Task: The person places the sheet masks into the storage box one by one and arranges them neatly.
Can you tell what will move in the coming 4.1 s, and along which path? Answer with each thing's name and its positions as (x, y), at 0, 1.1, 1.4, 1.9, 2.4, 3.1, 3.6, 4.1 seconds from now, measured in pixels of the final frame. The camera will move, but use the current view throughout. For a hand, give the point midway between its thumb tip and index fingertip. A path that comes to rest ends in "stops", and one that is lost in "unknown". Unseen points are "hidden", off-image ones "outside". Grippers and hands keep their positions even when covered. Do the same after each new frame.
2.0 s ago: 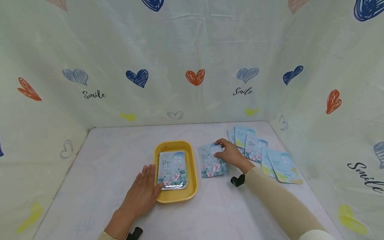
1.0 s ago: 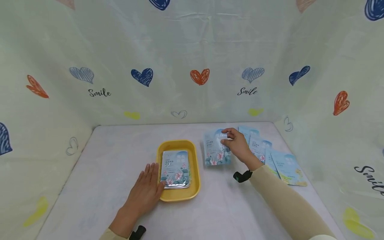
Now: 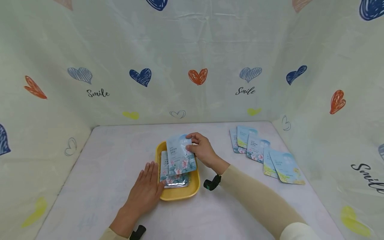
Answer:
blue sheet mask packet with pink flowers: (181, 155) (174, 165) stops
blue sheet mask packet with yellow flowers: (247, 137) (247, 137) (247, 137) (247, 137) (247, 137) (243, 138) (229, 147) (223, 150)
blue sheet mask packet with pink flowers: (238, 141) (238, 141) (238, 141) (238, 141) (238, 141) (234, 141) (219, 150) (215, 154)
right hand: (184, 143) (177, 155) (180, 153) (206, 140) (227, 147) (223, 158) (206, 168) (210, 156)

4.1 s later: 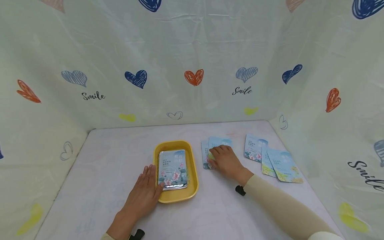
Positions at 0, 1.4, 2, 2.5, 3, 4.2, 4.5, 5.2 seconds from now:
blue sheet mask packet with yellow flowers: (220, 151) (219, 150) (219, 147) (218, 147) (217, 145) (192, 150) (183, 156) (172, 164)
right hand: (207, 157) (222, 145) (221, 135) (222, 137) (222, 134) (196, 138) (186, 144) (173, 153)

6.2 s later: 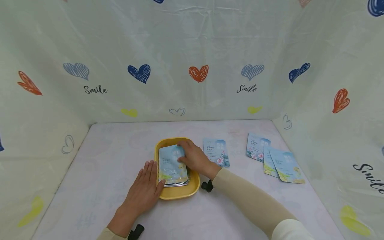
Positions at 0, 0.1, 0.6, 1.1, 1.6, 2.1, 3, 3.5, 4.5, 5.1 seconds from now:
right hand: (175, 153) (175, 153) (179, 149) (203, 141) (217, 140) (214, 154) (216, 153) (215, 153) (215, 147) (216, 150)

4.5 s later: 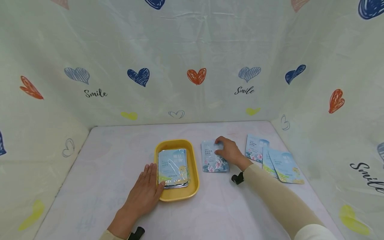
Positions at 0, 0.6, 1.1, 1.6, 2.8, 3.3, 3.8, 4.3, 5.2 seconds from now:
blue sheet mask packet with pink flowers: (215, 157) (212, 159) (214, 156) (214, 146) (183, 153) (173, 160) (171, 165) (174, 165) (175, 167)
right hand: (214, 148) (215, 151) (216, 148) (217, 139) (185, 144) (174, 150) (171, 156) (179, 154) (210, 138)

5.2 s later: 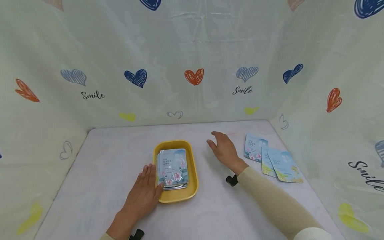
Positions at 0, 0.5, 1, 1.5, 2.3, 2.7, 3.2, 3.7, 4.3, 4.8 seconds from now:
blue sheet mask packet with pink flowers: (255, 148) (255, 148) (250, 149) (231, 153) (224, 157) (224, 157) (224, 155) (223, 153) (218, 151) (214, 147)
right hand: (208, 138) (244, 143) (238, 150) (217, 156) (226, 148) (227, 150) (225, 145) (226, 143) (224, 141) (220, 136)

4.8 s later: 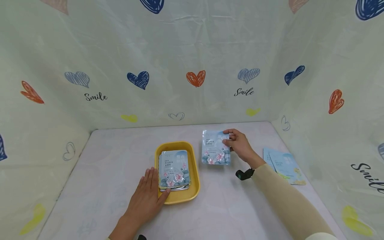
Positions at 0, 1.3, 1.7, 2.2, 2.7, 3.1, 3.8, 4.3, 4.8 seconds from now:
blue sheet mask packet with pink flowers: (216, 148) (180, 160) (173, 165) (172, 168) stops
blue sheet mask packet with yellow flowers: (270, 163) (270, 163) (270, 163) (270, 163) (270, 163) (270, 163) (270, 163) (269, 163) (257, 160)
blue sheet mask packet with yellow flowers: (287, 167) (287, 167) (287, 167) (287, 167) (287, 167) (287, 167) (287, 167) (287, 167) (272, 163)
right hand: (222, 138) (183, 148) (177, 152) (174, 156) (175, 157) (179, 153) (233, 150) (255, 165) (242, 164)

